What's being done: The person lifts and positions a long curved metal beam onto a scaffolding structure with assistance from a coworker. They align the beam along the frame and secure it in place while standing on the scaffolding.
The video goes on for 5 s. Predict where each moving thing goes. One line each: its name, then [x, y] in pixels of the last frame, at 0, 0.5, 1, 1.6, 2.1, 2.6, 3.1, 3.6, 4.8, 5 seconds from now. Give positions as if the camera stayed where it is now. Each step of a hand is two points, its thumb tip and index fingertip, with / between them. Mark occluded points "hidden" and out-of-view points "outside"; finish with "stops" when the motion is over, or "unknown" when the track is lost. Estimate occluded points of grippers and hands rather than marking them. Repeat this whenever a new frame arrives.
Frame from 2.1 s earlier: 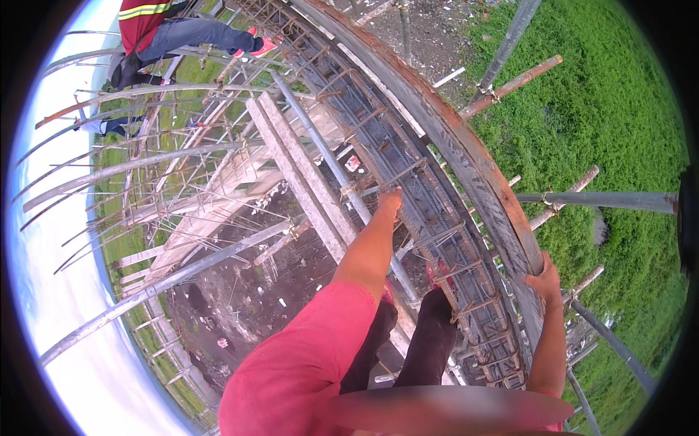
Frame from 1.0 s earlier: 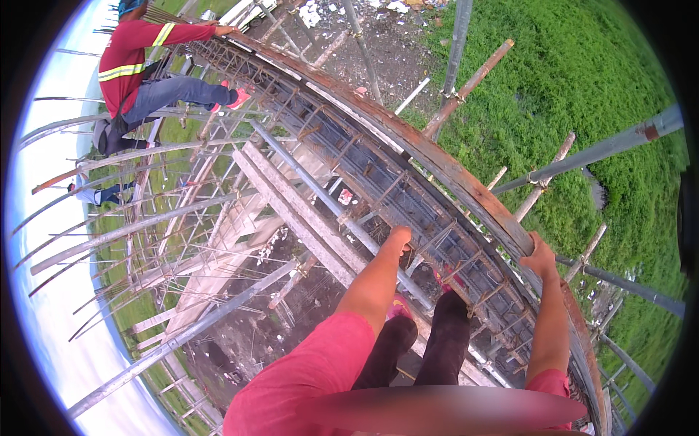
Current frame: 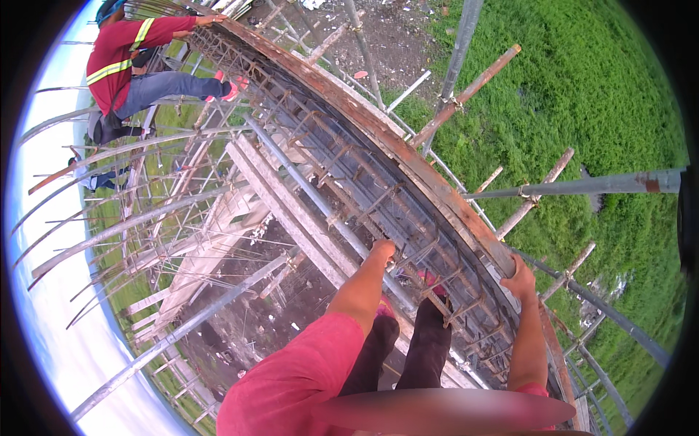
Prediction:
long gray formwork panel with rust-brown edge: [393, 146] [395, 154] [414, 158] [430, 170] [410, 167] [431, 156] [488, 144] [474, 144] [468, 131] [469, 128]
left hand: [393, 253]/[391, 254] [395, 248]/[393, 252] [389, 243]/[389, 248] [383, 238]/[379, 243] stops
right hand: [503, 282]/[511, 257] [503, 282]/[510, 256] [505, 280]/[513, 254] [508, 279]/[514, 250] [499, 285]/[506, 258] [526, 272]/[531, 245] [582, 258]/[588, 226] [586, 280]/[598, 257] [570, 251]/[595, 250] [576, 251]/[598, 248]

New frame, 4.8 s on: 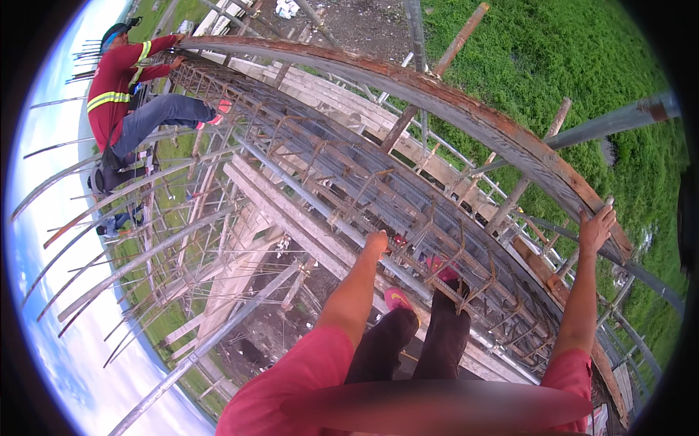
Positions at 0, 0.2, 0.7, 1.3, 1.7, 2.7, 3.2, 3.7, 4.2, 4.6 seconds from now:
long gray formwork panel with rust-brown edge: [442, 101] [447, 98] [523, 136] [493, 114] [479, 112] [222, 190] stops
left hand: [385, 231]/[381, 236] [384, 230]/[380, 236] [379, 231]/[374, 237] [380, 232]/[374, 238] [389, 234]/[382, 239] [361, 377]/[367, 383] outside outside outside outside
right hand: [585, 211]/[611, 205] [591, 209]/[614, 203] [591, 211]/[612, 208] [594, 206]/[615, 206] [599, 193]/[624, 186] [454, 230]/[467, 205] [416, 234]/[417, 204] [367, 247]/[369, 222] [300, 298]/[298, 280] [243, 329]/[237, 310]

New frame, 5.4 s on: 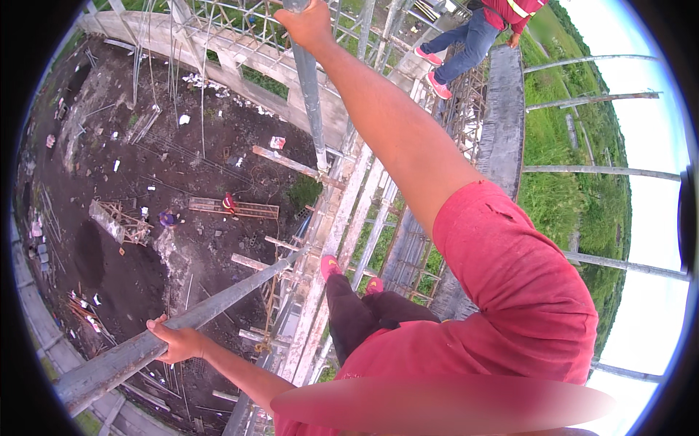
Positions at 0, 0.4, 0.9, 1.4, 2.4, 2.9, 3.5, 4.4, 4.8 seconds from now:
left hand: [146, 320]/[144, 327] [146, 323]/[151, 325] [150, 322]/[155, 326] [152, 309]/[155, 326] [87, 322]/[100, 348] [99, 342]/[98, 352] [86, 334]/[98, 355] [88, 329]/[104, 349] [88, 330]/[103, 348]
right hand: [277, 15]/outside [276, 10]/outside [284, 11]/outside [275, 10]/outside [266, 9]/outside [264, 27]/[282, 12] [267, 18]/outside stops

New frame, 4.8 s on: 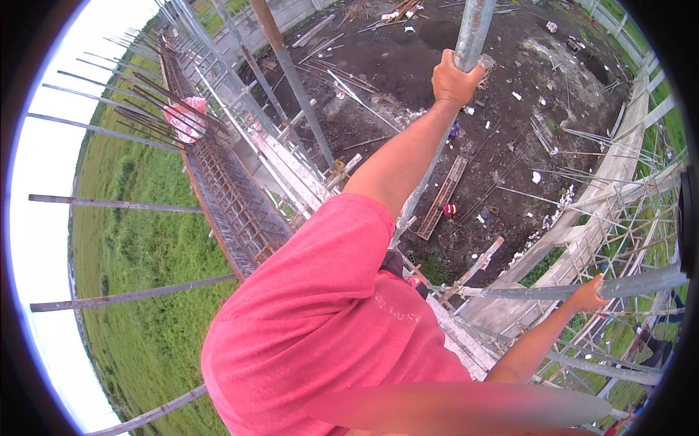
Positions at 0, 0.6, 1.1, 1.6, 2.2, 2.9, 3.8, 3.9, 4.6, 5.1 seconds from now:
left hand: [480, 66]/[459, 64] [482, 65]/[459, 61] [467, 55]/[437, 48] [472, 4]/outside outside outside outside outside outside outside

